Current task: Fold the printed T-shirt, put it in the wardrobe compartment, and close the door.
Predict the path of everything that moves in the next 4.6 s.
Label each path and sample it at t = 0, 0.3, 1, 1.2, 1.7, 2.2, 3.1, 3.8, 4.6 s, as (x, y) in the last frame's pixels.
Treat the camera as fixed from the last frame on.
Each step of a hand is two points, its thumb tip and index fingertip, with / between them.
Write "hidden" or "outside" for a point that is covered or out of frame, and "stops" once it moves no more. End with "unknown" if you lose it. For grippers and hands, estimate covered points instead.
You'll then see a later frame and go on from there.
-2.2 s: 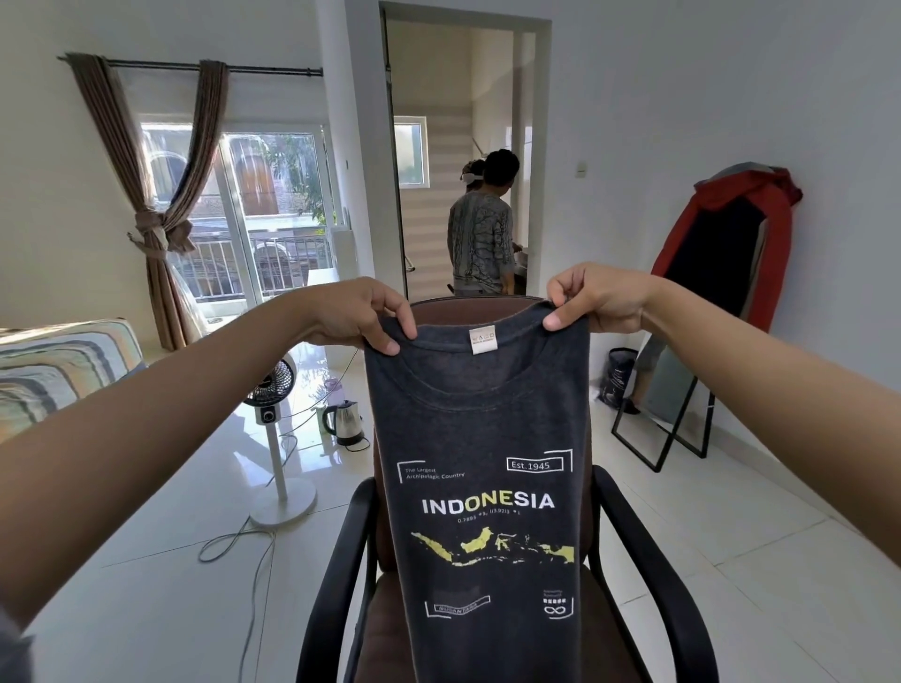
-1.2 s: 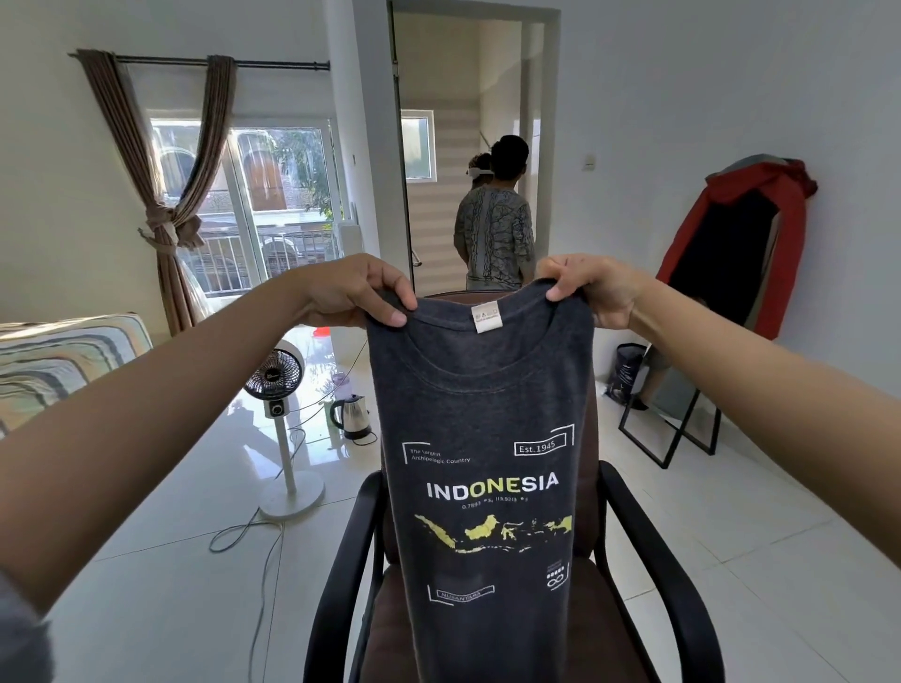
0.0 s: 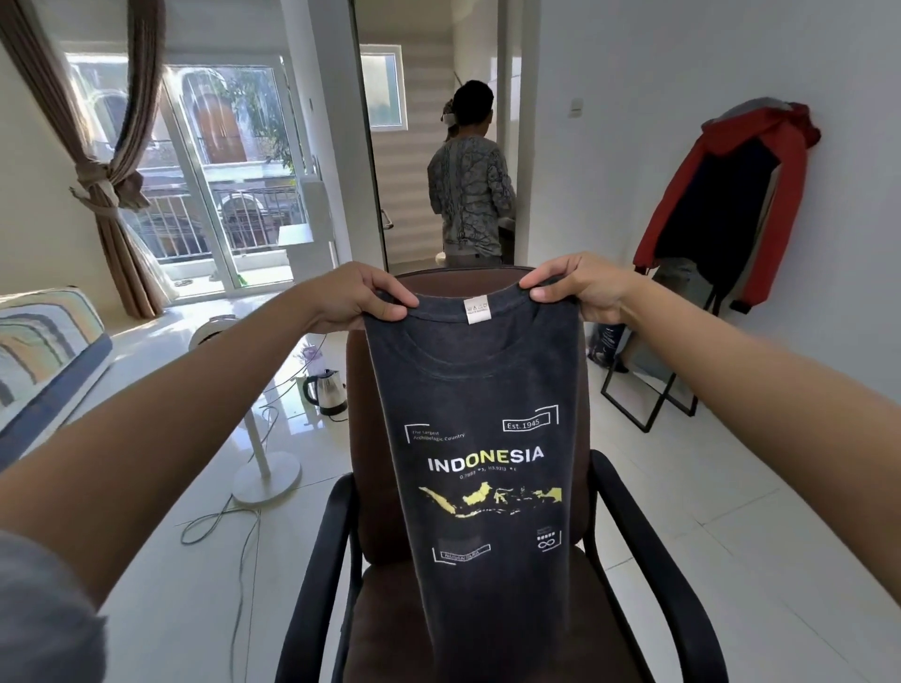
dark gray Indonesia printed T-shirt: (486, 459) (470, 433) outside outside outside outside outside stops
left hand: (398, 320)/(415, 310) (403, 318)/(416, 309) outside outside outside outside (436, 660)/(436, 647) (422, 661)/(425, 643) outside/(429, 679)
right hand: (532, 303)/(525, 292) (527, 306)/(515, 296) outside/(591, 672) outside outside outside (524, 661)/(526, 652) (542, 665)/(538, 636) outside/(535, 674)

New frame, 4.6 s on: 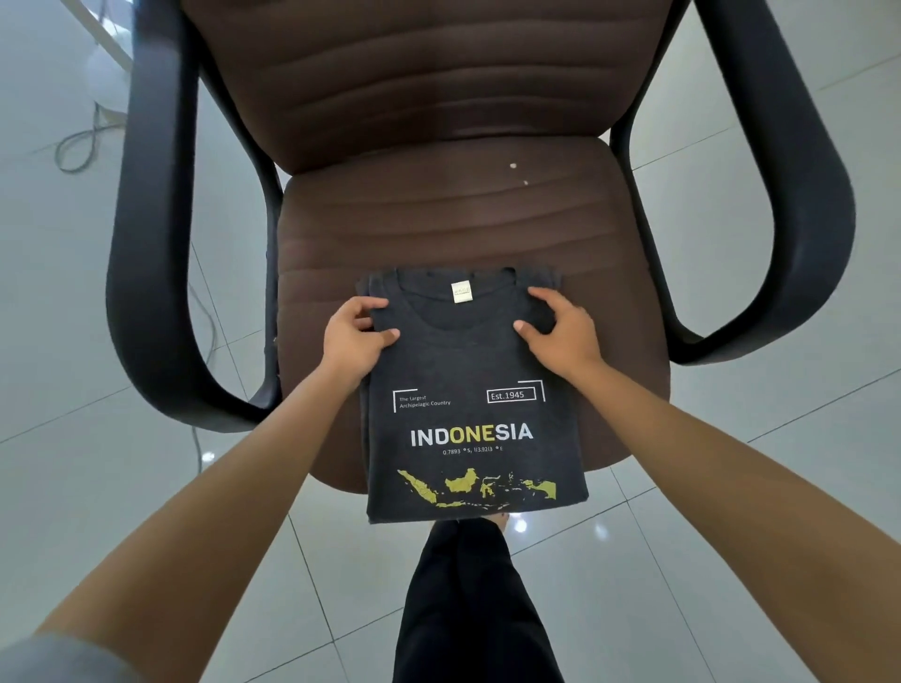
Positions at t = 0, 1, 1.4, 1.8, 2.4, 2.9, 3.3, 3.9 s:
dark gray Indonesia printed T-shirt: (472, 420) (502, 309) hidden hidden hidden hidden hidden hidden
left hand: (397, 330)/(387, 306) (247, 60)/outside unknown
right hand: (514, 323)/(526, 292) (836, 219)/outside unknown

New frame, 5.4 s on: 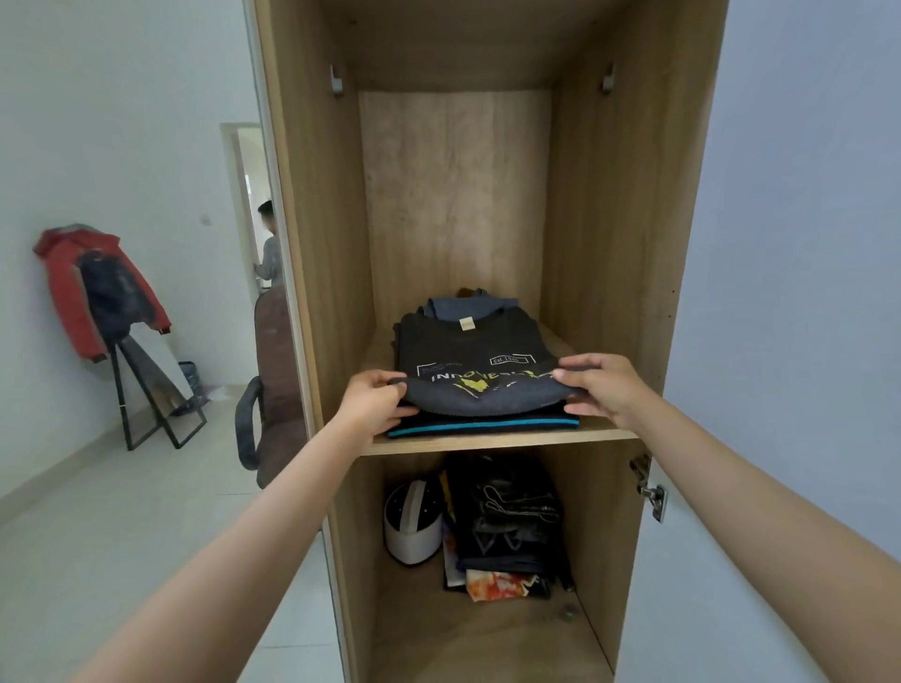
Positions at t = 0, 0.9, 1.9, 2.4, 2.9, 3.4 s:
dark gray Indonesia printed T-shirt: (476, 372) (484, 378) (629, 457) (629, 457) hidden hidden
white wardrobe door: (788, 352) (788, 352) outside outside (566, 424) (526, 343)
left hand: (404, 390)/(408, 377) (446, 448)/(418, 403) outside outside outside/(375, 675) (343, 552)/(321, 451)
right hand: (553, 376)/(555, 367) (519, 429)/(528, 387) unknown

